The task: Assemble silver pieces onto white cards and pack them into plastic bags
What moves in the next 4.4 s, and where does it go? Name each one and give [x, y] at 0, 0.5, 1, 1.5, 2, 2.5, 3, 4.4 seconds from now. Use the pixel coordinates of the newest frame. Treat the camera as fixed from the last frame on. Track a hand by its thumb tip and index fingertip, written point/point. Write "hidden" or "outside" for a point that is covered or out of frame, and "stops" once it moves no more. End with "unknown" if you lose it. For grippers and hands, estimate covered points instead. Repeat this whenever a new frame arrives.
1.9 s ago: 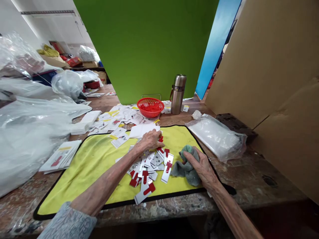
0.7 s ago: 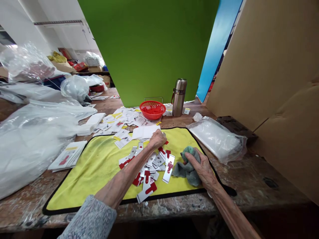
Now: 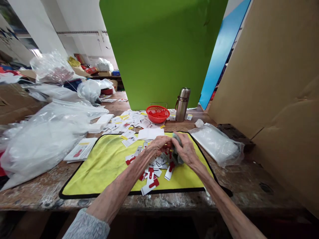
grey-green cloth: [177, 149] [178, 164] [202, 144] [207, 144] stops
pile of silver and red pieces: [152, 167] [152, 167] [154, 164] [153, 161] [148, 156] [159, 152] [158, 158] [160, 149]
right hand: [175, 139]/[172, 138] [168, 148]/[173, 152] [188, 144]/[193, 133] [161, 156]/[160, 147] [147, 165]/[143, 154] [138, 166]/[133, 160] [151, 149]/[144, 149] [129, 164]/[124, 158]

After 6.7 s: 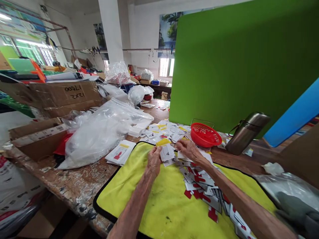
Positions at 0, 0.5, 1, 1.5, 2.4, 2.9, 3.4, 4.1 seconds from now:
grey-green cloth: [299, 211] [299, 211] [299, 211] [299, 211] [313, 198] [310, 210] stops
stack of white cards: [167, 153] [165, 151] [165, 151] [167, 153] [167, 153] outside [197, 238] outside
left hand: [164, 145]/[162, 148] [160, 146]/[159, 146] [160, 142]/[161, 144] [166, 145]/[164, 143] [166, 147]/[168, 141] [211, 235]/[205, 224] [207, 224]/[200, 217] outside
right hand: [177, 145]/[174, 149] [179, 139]/[175, 141] [180, 131]/[180, 135] [181, 140]/[182, 145] outside [231, 206]/[227, 183] outside/[227, 224] [241, 233]/outside

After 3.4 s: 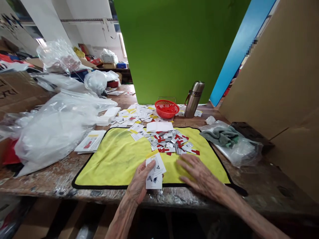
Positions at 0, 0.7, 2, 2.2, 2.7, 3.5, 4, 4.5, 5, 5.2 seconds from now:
stack of white cards: [155, 171] [161, 186] [162, 176] [154, 174] [156, 172] [136, 173] [135, 175] [112, 179] [122, 173] [121, 173]
white printed card: hidden [174, 172] [194, 176] stops
white printed card: hidden hidden hidden hidden [160, 165] [160, 171] [151, 175] stops
left hand: [159, 161]/[159, 161] [170, 171]/[168, 167] [163, 169]/[161, 162] [157, 166]/[154, 161] [159, 164]/[157, 157] [139, 170]/[136, 162] [140, 171]/[139, 159] [115, 177]/[113, 167] [127, 171]/[127, 161] [124, 170]/[126, 160]
right hand: [183, 170]/[176, 159] [180, 159]/[182, 163] [175, 154]/[178, 160] [180, 155]/[182, 160] [165, 158]/[167, 158] [165, 158]/[166, 159] [144, 159]/[146, 159] [151, 159]/[152, 163] [133, 157]/[137, 159] [132, 151]/[138, 159]

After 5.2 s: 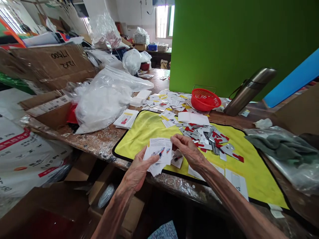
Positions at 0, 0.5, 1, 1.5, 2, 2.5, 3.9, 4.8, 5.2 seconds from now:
stack of white cards: [157, 156] [150, 152] [149, 145] [144, 145] [144, 144] [141, 144] [153, 147] [199, 166] [201, 166]
white printed card: [165, 150] [172, 134] stops
white printed card: hidden hidden [181, 137] [161, 159] [173, 173] [165, 156] [162, 152] stops
left hand: [162, 155]/[160, 145] [153, 150]/[151, 141] [153, 143]/[150, 136] [145, 144]/[142, 135] [144, 143]/[142, 135] [142, 144]/[139, 136] [157, 145]/[154, 136] [230, 168]/[215, 155] [229, 167]/[216, 155]
right hand: [170, 138]/[174, 147] [178, 125]/[179, 131] [185, 128]/[183, 130] [173, 134]/[170, 132] [173, 171]/[168, 158] [168, 149]/[166, 151] [162, 135]/[164, 138] [231, 158]/[225, 152] [224, 149]/[225, 149]

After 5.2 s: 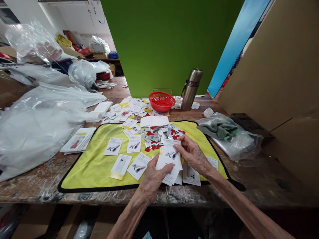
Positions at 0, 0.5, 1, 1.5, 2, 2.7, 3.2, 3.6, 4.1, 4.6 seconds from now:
stack of white cards: [168, 165] [155, 157] [150, 124] [140, 128] stops
white printed card: [134, 143] [134, 143] [134, 143] [134, 143] [134, 143] [134, 143] [134, 143] [128, 144] [121, 146] [117, 147]
white printed card: [113, 146] [113, 146] [112, 146] [110, 145] [109, 144] [100, 143] [86, 146] stops
white printed card: [172, 151] [201, 144] [199, 145] [197, 146] stops
silver piece with red tab: hidden hidden [181, 144] [181, 138] [146, 158] [149, 145] [148, 143] [143, 136] [122, 143] [114, 144]
left hand: [176, 162]/[171, 153] [161, 153]/[157, 146] [156, 127]/[151, 121] [140, 155]/[136, 149] [121, 141]/[115, 141] [114, 138]/[112, 131] [134, 150]/[132, 142] [124, 142]/[125, 142] [118, 141]/[117, 143] [116, 147]/[113, 146]
right hand: [173, 146]/[176, 145] [203, 135]/[204, 137] [181, 143]/[181, 142] [180, 136]/[183, 139] [146, 152]/[147, 149] [151, 145]/[148, 146] [150, 145]/[149, 146] [141, 137]/[147, 137] [121, 135]/[126, 136] [117, 140]/[117, 143]

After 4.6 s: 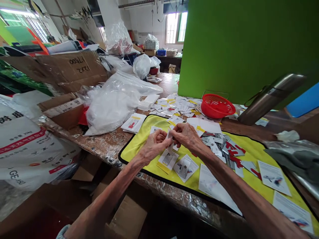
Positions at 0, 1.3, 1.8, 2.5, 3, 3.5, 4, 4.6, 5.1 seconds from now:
white printed card: [173, 141] [180, 141] stops
silver piece with red tab: hidden [198, 145] [200, 149] [173, 161] [178, 160] stops
silver piece with red tab: hidden hidden hidden hidden [222, 157] [193, 141] [187, 137] [178, 138] hidden
left hand: [175, 140]/[169, 139] [171, 160]/[169, 155] [179, 150]/[178, 150] [167, 158]/[162, 161] [169, 155]/[166, 154] [194, 135]/[190, 141] [182, 145]/[187, 142] [177, 137]/[175, 138] [176, 140]/[178, 141]
right hand: [172, 134]/[172, 137] [206, 152]/[202, 154] [202, 150]/[200, 155] [210, 155]/[209, 153] [216, 148]/[215, 152] [197, 142]/[193, 143] [186, 134]/[186, 139] [199, 146]/[192, 146] [200, 153]/[196, 156]

